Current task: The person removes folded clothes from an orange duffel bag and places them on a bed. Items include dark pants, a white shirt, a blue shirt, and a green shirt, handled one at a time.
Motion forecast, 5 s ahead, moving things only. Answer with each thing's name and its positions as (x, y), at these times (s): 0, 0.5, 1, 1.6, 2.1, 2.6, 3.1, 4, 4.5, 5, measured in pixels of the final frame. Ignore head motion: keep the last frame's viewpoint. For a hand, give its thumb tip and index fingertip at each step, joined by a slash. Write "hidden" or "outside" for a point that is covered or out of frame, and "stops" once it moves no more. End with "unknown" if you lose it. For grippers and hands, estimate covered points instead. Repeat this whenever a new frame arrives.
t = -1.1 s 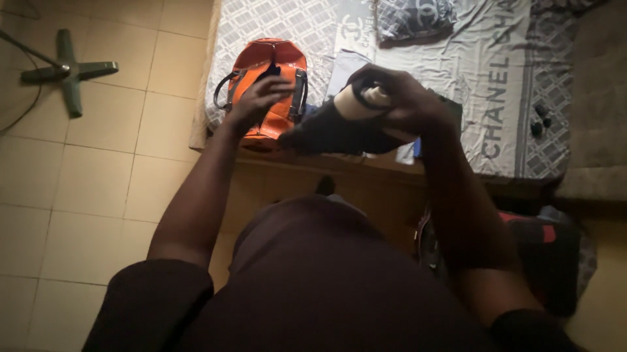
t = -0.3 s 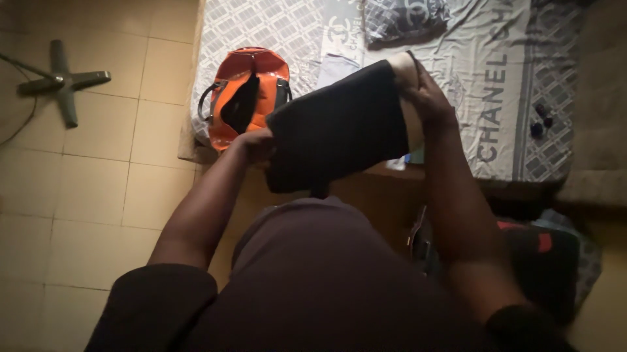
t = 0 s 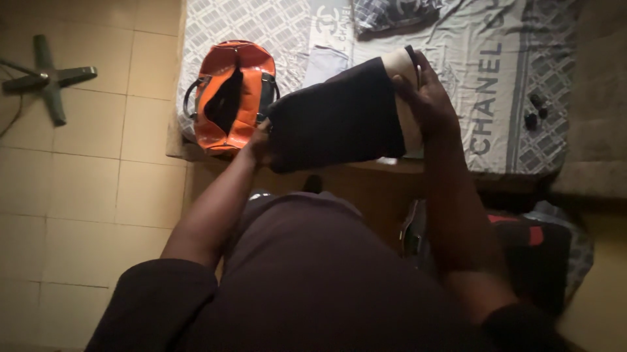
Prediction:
black folded garment with white band: (343, 115) (367, 112) (356, 117) (338, 124) (333, 115) (325, 92) (292, 89) (336, 137) (322, 110) (317, 98)
left hand: (278, 115)/(303, 117) (311, 124)/(317, 107) (319, 109)/(315, 101) (343, 118)/(328, 98) (328, 98)/(315, 85) (327, 94)/(316, 59) (276, 69)/(296, 31) (300, 125)/(295, 118) (295, 106)/(285, 105) (308, 133)/(306, 110)
right hand: (395, 81)/(402, 53) (417, 99)/(419, 74) (360, 113)/(372, 84) (349, 115)/(347, 106) (359, 98)/(356, 88) (346, 101)/(354, 59) (327, 130)/(329, 95) (372, 139)/(378, 134) (348, 127)/(354, 125) (330, 130)/(332, 111)

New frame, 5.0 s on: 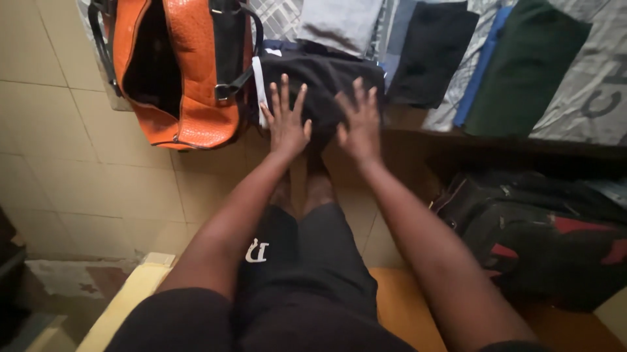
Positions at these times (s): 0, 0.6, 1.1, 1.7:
black folded garment with white band: (319, 93) (315, 131) stops
left hand: (308, 120)/(300, 80) (292, 123)/(292, 86) (267, 188)/(258, 165) (186, 213)/(181, 197)
right hand: (347, 118)/(352, 86) (328, 142)/(333, 110) (262, 189)/(252, 167) (215, 231)/(208, 210)

